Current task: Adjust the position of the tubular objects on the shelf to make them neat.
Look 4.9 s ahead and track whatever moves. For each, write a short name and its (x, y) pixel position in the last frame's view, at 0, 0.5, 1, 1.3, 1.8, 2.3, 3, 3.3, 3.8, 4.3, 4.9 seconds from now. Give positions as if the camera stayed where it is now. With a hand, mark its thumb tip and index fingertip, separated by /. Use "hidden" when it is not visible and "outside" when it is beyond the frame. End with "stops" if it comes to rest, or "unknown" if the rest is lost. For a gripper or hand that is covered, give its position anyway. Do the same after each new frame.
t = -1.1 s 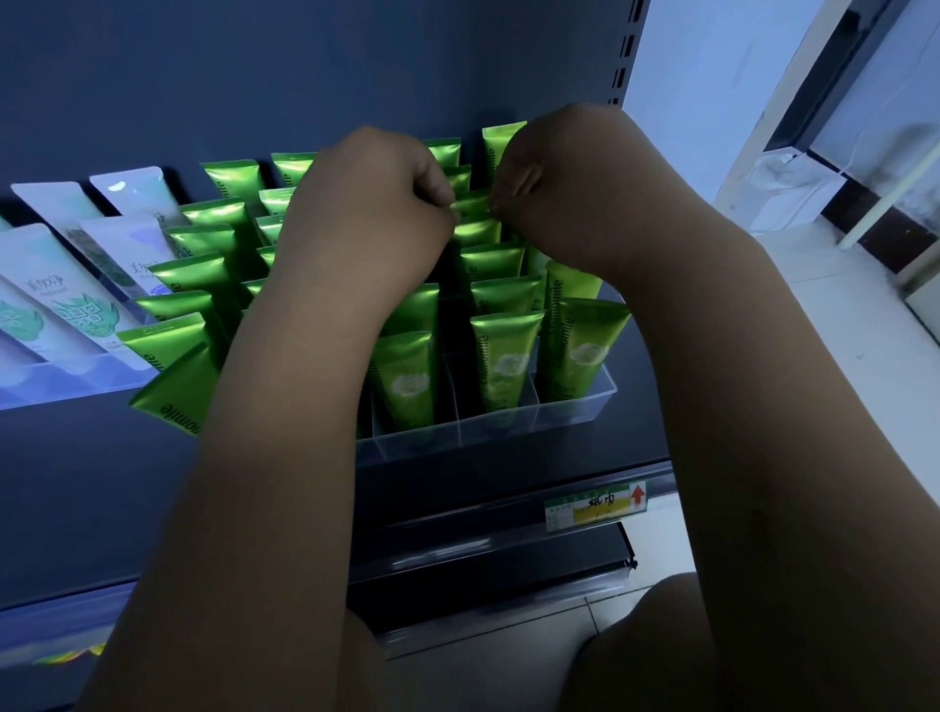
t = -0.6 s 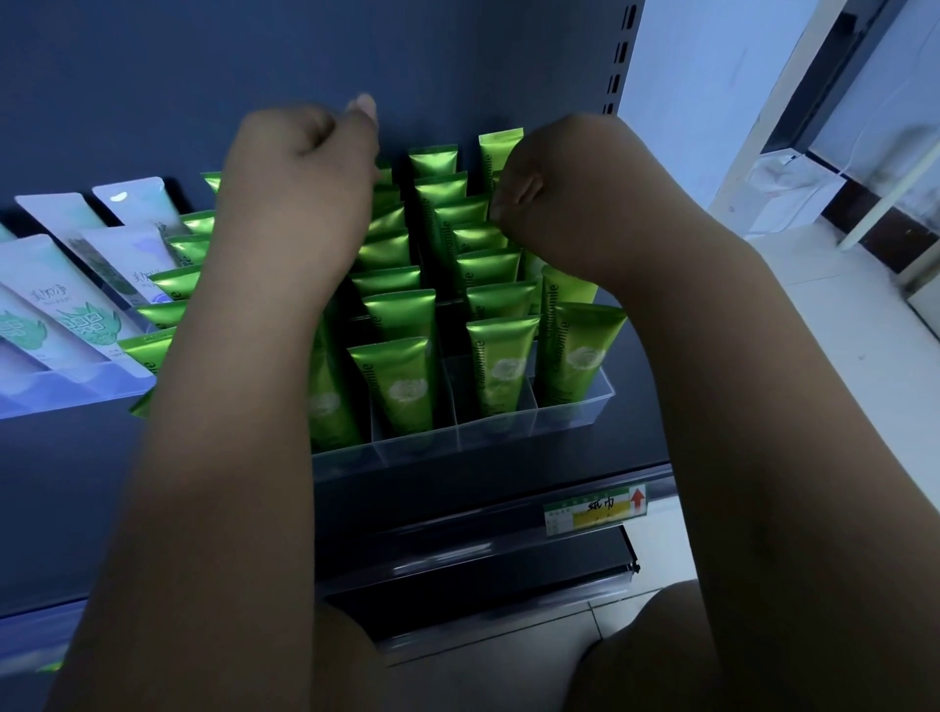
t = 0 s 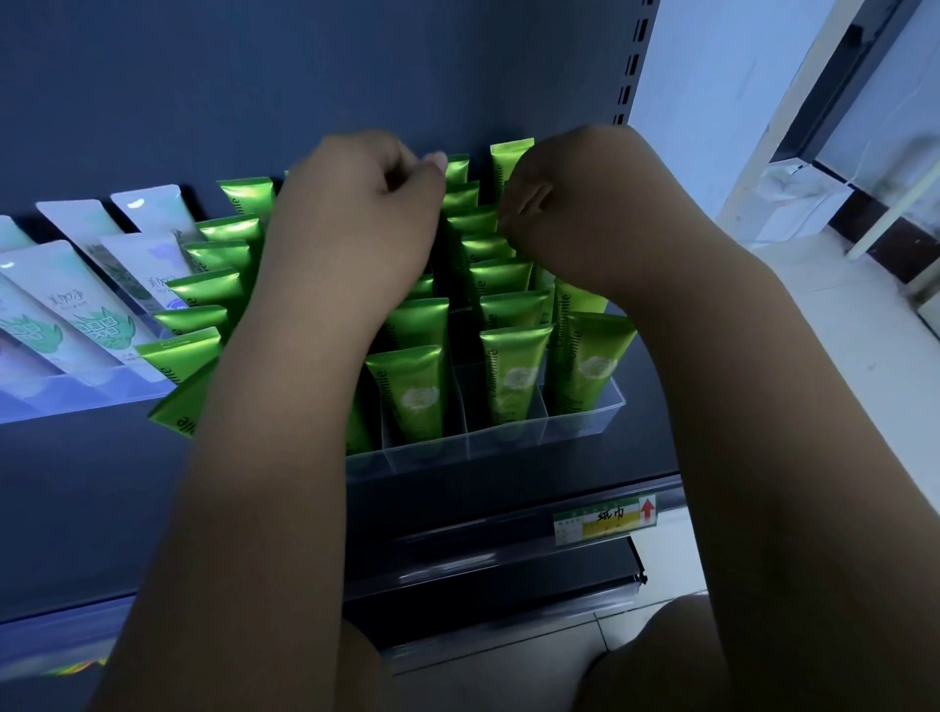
left hand: (437, 144)/(423, 206) (505, 146)/(495, 195) (598, 306)/(587, 295) (586, 333)/(593, 330) (581, 331)/(587, 336) (579, 328)/(588, 335) (592, 311)/(598, 284) (548, 219)/(559, 221) (557, 195)/(561, 195) (543, 226)/(550, 224) (550, 223)/(554, 231)
right hand: (532, 205)/(512, 217) (563, 181)/(540, 175) (645, 298)/(624, 289) (648, 317)/(620, 309) (641, 311)/(613, 305) (648, 303)/(618, 301) (668, 310)/(638, 304) (708, 234)/(681, 238) (606, 225)/(599, 221) (592, 234)/(584, 237) (602, 226)/(588, 231)

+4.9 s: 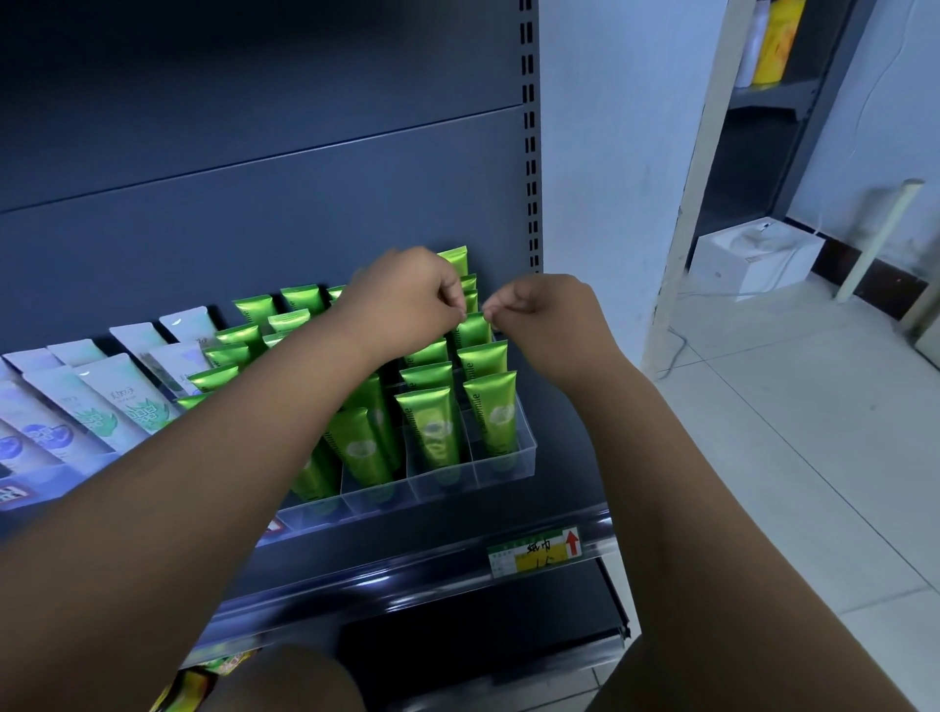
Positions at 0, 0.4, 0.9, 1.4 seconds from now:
left hand: (460, 311)/(461, 317) (460, 311)/(460, 317) (458, 313)/(461, 315) (401, 314)/(412, 320)
right hand: (499, 310)/(487, 315) (501, 307)/(488, 313) (498, 308)/(484, 311) (516, 298)/(515, 314)

